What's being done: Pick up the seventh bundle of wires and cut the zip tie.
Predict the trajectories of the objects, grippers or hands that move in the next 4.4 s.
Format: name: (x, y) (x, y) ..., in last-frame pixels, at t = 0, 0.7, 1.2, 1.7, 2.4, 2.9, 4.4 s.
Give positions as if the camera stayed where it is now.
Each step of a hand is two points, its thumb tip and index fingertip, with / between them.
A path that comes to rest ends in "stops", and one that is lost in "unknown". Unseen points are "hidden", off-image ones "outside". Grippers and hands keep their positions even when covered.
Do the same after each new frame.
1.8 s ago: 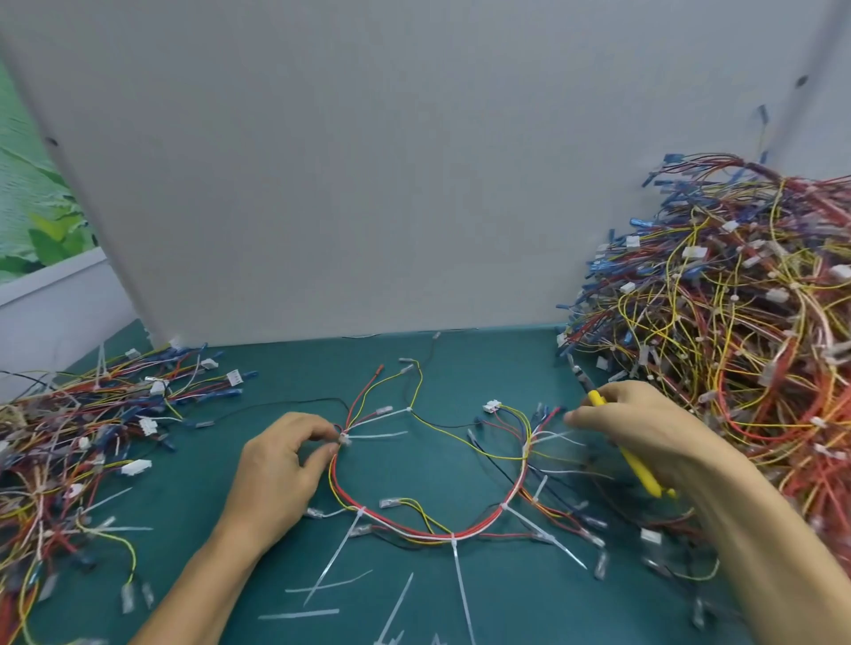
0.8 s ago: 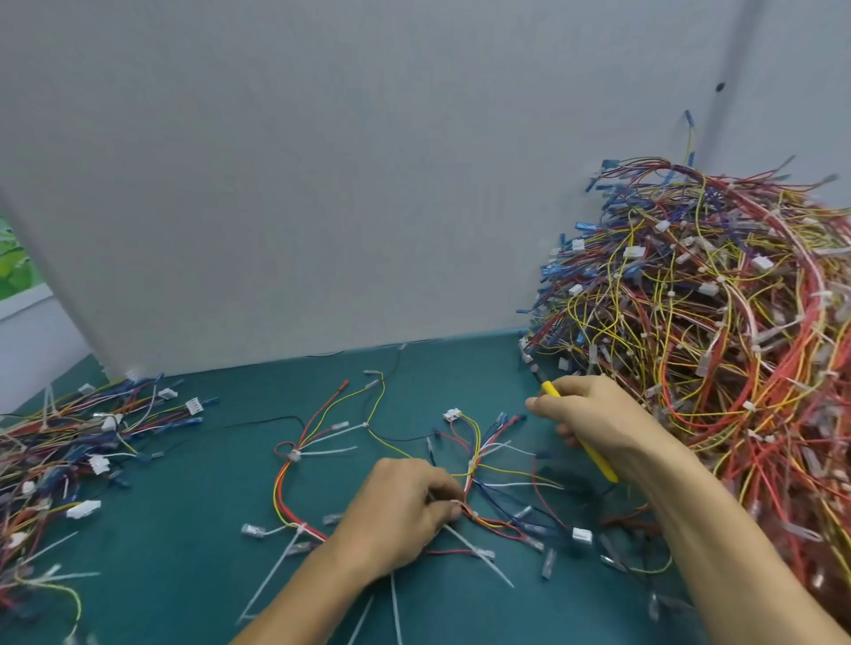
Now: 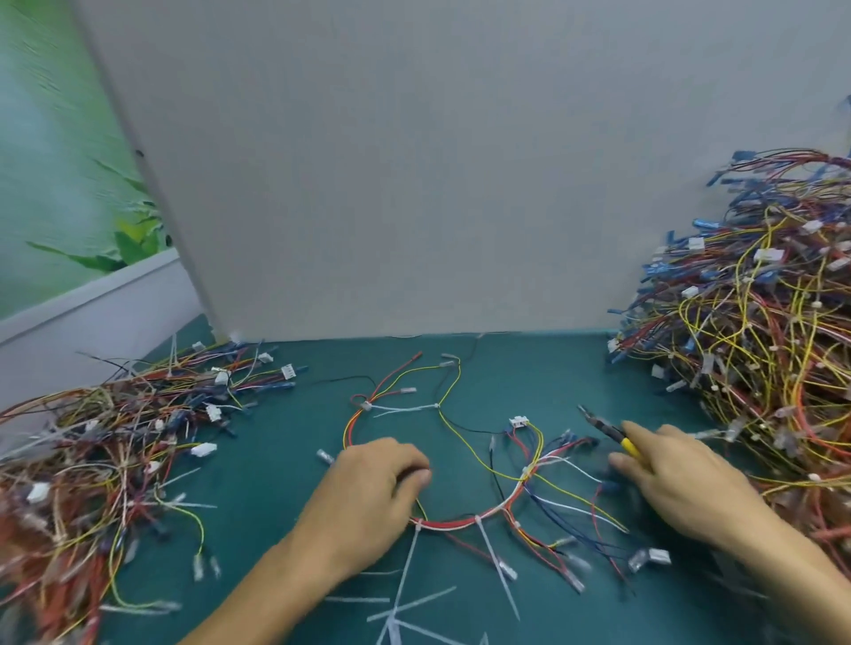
yellow-handled cutting pliers: (630, 448) (639, 460) (629, 468) (605, 476) (586, 467) (585, 467) (602, 539)
bunch of white zip tie tails: hidden hidden hidden (501, 448) (500, 444) (504, 449) (512, 508)
left hand: (428, 463)/(432, 470) (473, 576)/(467, 597) (546, 469)/(534, 463) (511, 458)/(516, 462) (514, 458)/(519, 461) (514, 460)/(522, 464) (530, 525)/(538, 519)
right hand: (604, 448)/(623, 453) (624, 462)/(628, 452) (615, 463)/(602, 412) (595, 476)/(592, 454) (575, 458)/(575, 441) (588, 451)/(591, 448) (637, 573)/(647, 550)

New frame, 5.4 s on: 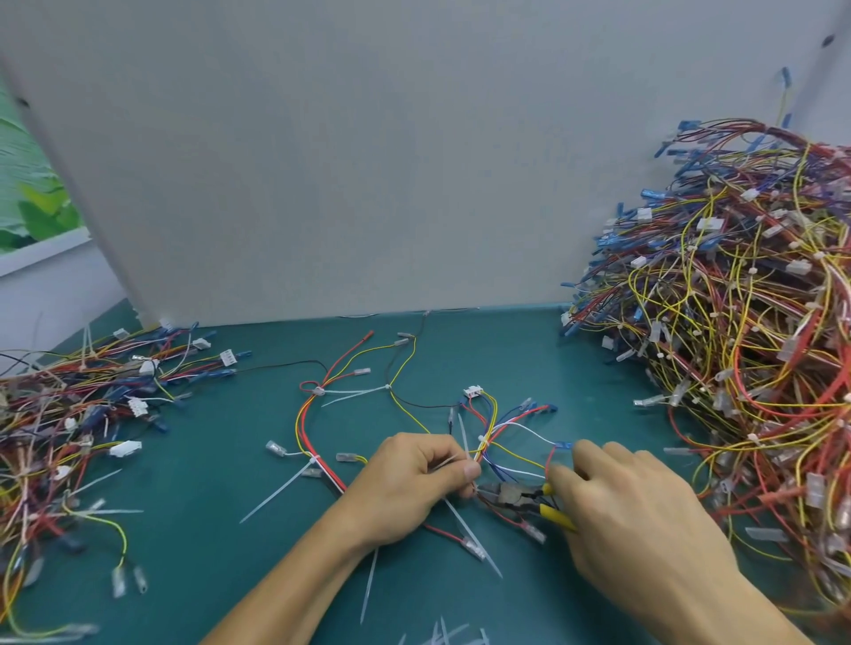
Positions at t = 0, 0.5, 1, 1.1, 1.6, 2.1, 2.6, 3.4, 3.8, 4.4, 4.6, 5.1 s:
red, yellow and white wire harness: (388, 512) (384, 513) (385, 514) (385, 514) (386, 514) (392, 513) (391, 513) (392, 516) (391, 515) (431, 517) (432, 516) (446, 521)
yellow-handled cutting pliers: (548, 505) (545, 503) (541, 506) (539, 506) (557, 488) (532, 472) (510, 470) (505, 476) (501, 481) (545, 486) stops
bunch of white zip tie tails: (455, 457) (452, 458) (452, 457) (454, 456) (397, 390) (440, 470) (418, 448) (420, 446) (408, 438) (409, 508) (427, 519) (437, 511)
left hand: (477, 463)/(472, 487) (475, 461)/(470, 487) (477, 462)/(468, 488) (479, 457)/(470, 482) (395, 427)/(411, 426) (470, 513)/(453, 481) (430, 460)/(425, 470) (432, 460)/(426, 475) (410, 437)/(409, 469) (405, 513)/(428, 503) (426, 529)/(446, 500) (444, 510)/(446, 516)
right hand: (600, 536)/(593, 513) (597, 536)/(593, 513) (603, 547)/(587, 521) (599, 551)/(589, 524) (599, 541)/(604, 514) (542, 461)/(548, 452) (511, 452)/(500, 435) (512, 464)/(510, 460) (521, 475)/(520, 466) (565, 473)/(567, 468) stops

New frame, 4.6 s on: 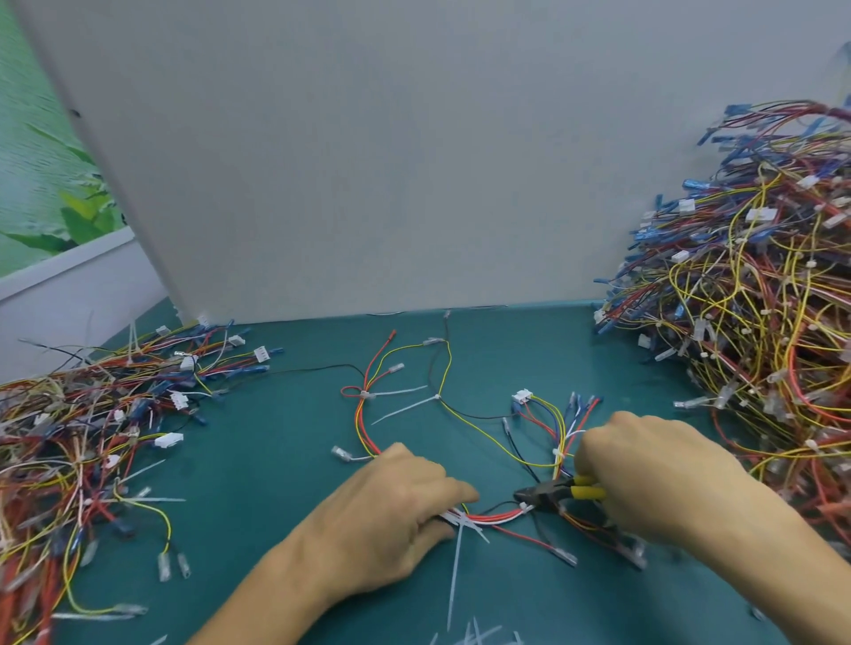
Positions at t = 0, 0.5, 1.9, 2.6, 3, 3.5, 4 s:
red, yellow and white wire harness: (463, 516) (477, 522) (471, 525) (471, 527) (471, 527) (454, 522) (523, 547)
yellow-handled cutting pliers: (578, 488) (578, 489) (542, 506) (538, 509) (538, 511) (453, 535) (536, 550)
bunch of white zip tie tails: (457, 519) (468, 511) (459, 468) (457, 467) (452, 463) (299, 375) (393, 459)
left hand: (457, 529)/(477, 501) (475, 511)/(477, 517) (469, 482)/(464, 496) (469, 481)/(464, 496) (463, 476)/(457, 493) (320, 378)/(331, 381) (410, 493)/(422, 464)
right hand: (602, 473)/(598, 473) (603, 473)/(602, 472) (552, 497)/(565, 493) (558, 498)/(566, 498) (562, 500)/(566, 497) (448, 554)/(454, 540) (568, 551)/(554, 538)

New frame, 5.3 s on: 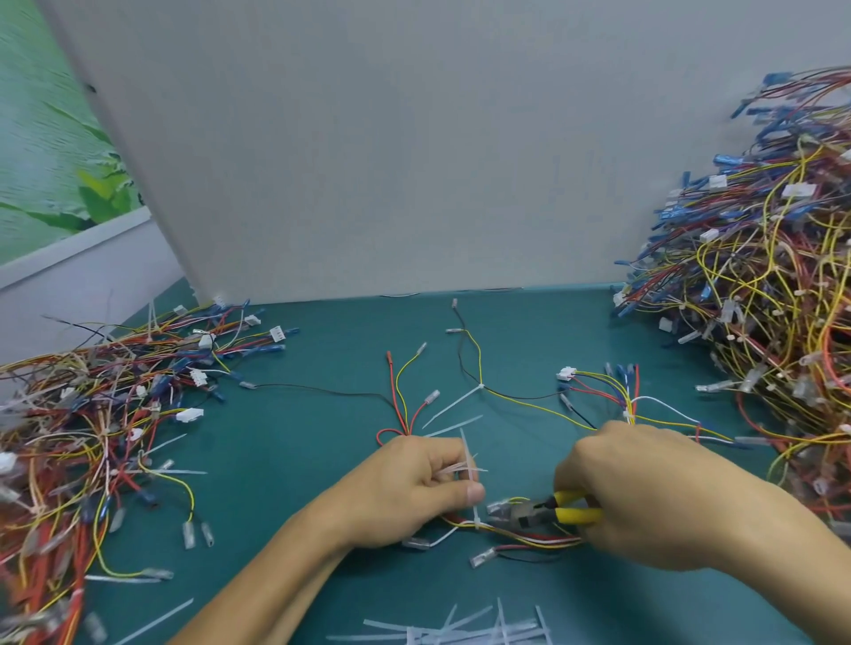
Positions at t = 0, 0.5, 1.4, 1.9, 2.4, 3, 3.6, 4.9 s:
red, yellow and white wire harness: (558, 540) (556, 539) (555, 533) (542, 525) (541, 527) (539, 540) (530, 541) (526, 539)
yellow-handled cutting pliers: (561, 509) (547, 509) (541, 502) (486, 500) (490, 544) (512, 534) (454, 454) (440, 460)
bunch of white zip tie tails: (464, 465) (465, 464) (458, 456) (352, 377) (423, 436) (379, 404) (369, 399) (372, 401)
left hand: (482, 490)/(463, 499) (480, 487)/(458, 497) (477, 479)/(451, 488) (371, 376)/(371, 391) (442, 435)/(428, 421) (380, 422)/(377, 423) (396, 411)/(380, 418) (397, 414)/(375, 417)
right hand: (575, 502)/(588, 493) (562, 492)/(551, 479) (580, 480)/(562, 478) (480, 503)/(498, 492) (498, 539)/(499, 531) (528, 544)/(541, 538) (470, 456)/(474, 451) (458, 456)/(470, 460)

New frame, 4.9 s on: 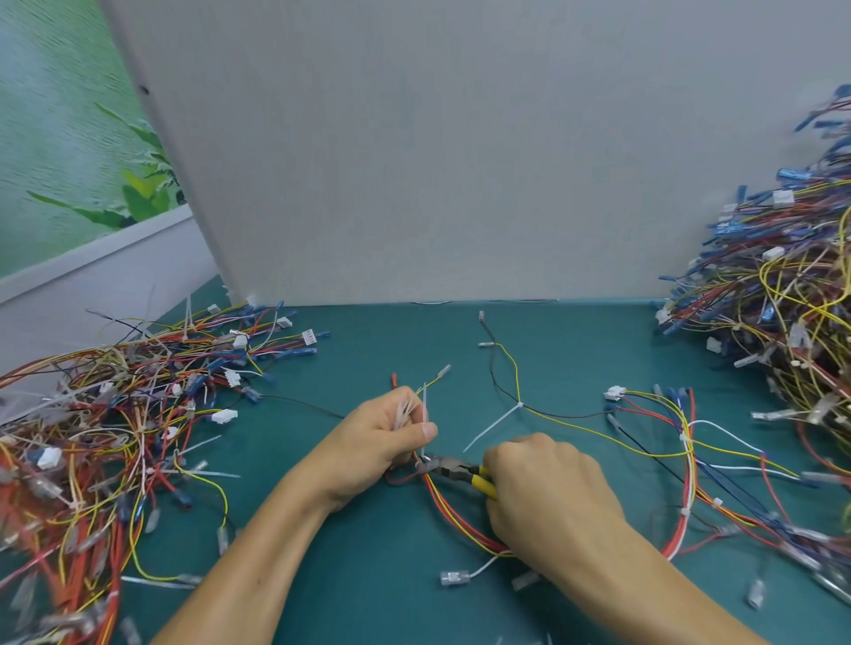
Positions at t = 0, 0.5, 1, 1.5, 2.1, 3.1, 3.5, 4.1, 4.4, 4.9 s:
red, yellow and white wire harness: (572, 569) (575, 574) (575, 574) (589, 594) (583, 617) stops
yellow-handled cutting pliers: (481, 479) (495, 466) (546, 422) (535, 414) (529, 436) (517, 448) (551, 427) (550, 457) (543, 458) (538, 456)
bunch of white zip tie tails: (411, 412) (408, 404) (404, 385) (424, 400) (452, 476) (464, 480) (450, 440) (447, 419) stops
left hand: (436, 427)/(414, 429) (427, 414)/(411, 425) (419, 384)/(437, 398) (447, 418)/(461, 390) (487, 480)/(480, 480) (500, 499)/(491, 484) (477, 455)/(471, 468) (469, 433)/(456, 457) stops
right hand: (499, 475)/(514, 481) (512, 464)/(507, 459) (558, 417)/(556, 416) (515, 423)/(535, 425) (516, 459)/(511, 452) (515, 470)/(512, 464) (559, 437)/(557, 439) (567, 452)/(549, 446) (564, 446)/(546, 441) (557, 439)/(544, 436)

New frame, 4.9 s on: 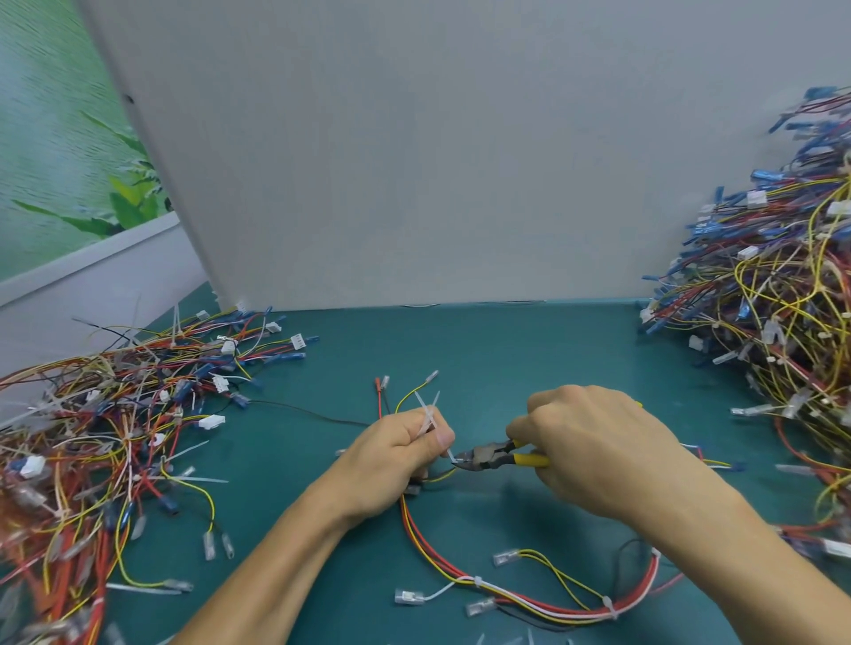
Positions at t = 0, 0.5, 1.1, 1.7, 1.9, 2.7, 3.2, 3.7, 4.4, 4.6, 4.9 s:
red, yellow and white wire harness: (565, 614) (565, 615) (570, 613) (570, 613) (570, 613) (554, 591) (518, 383) (513, 379) (506, 351) (505, 359) (503, 361)
yellow-handled cutting pliers: (521, 455) (518, 457) (527, 444) (659, 457) (670, 486) (618, 478) (679, 317) (652, 328) (644, 339) stops
bunch of white zip tie tails: (429, 416) (433, 416) (430, 417) (515, 637) outside hidden hidden hidden hidden hidden hidden
left hand: (451, 431)/(438, 455) (454, 435)/(440, 458) (448, 421)/(436, 451) (510, 618)/(495, 594) outside/(494, 611) (406, 492)/(387, 507) (372, 316)/(358, 296) (377, 314)/(362, 294) (356, 302)/(352, 277) stops
right hand: (539, 438)/(527, 435) (540, 438)/(524, 435) (545, 433)/(533, 424) (647, 464)/(678, 474) (655, 485)/(696, 501) (627, 490)/(648, 497) (628, 306)/(627, 314) (612, 309)/(614, 308) (614, 311)/(612, 304) (609, 306)/(604, 303) (609, 303)/(607, 298)

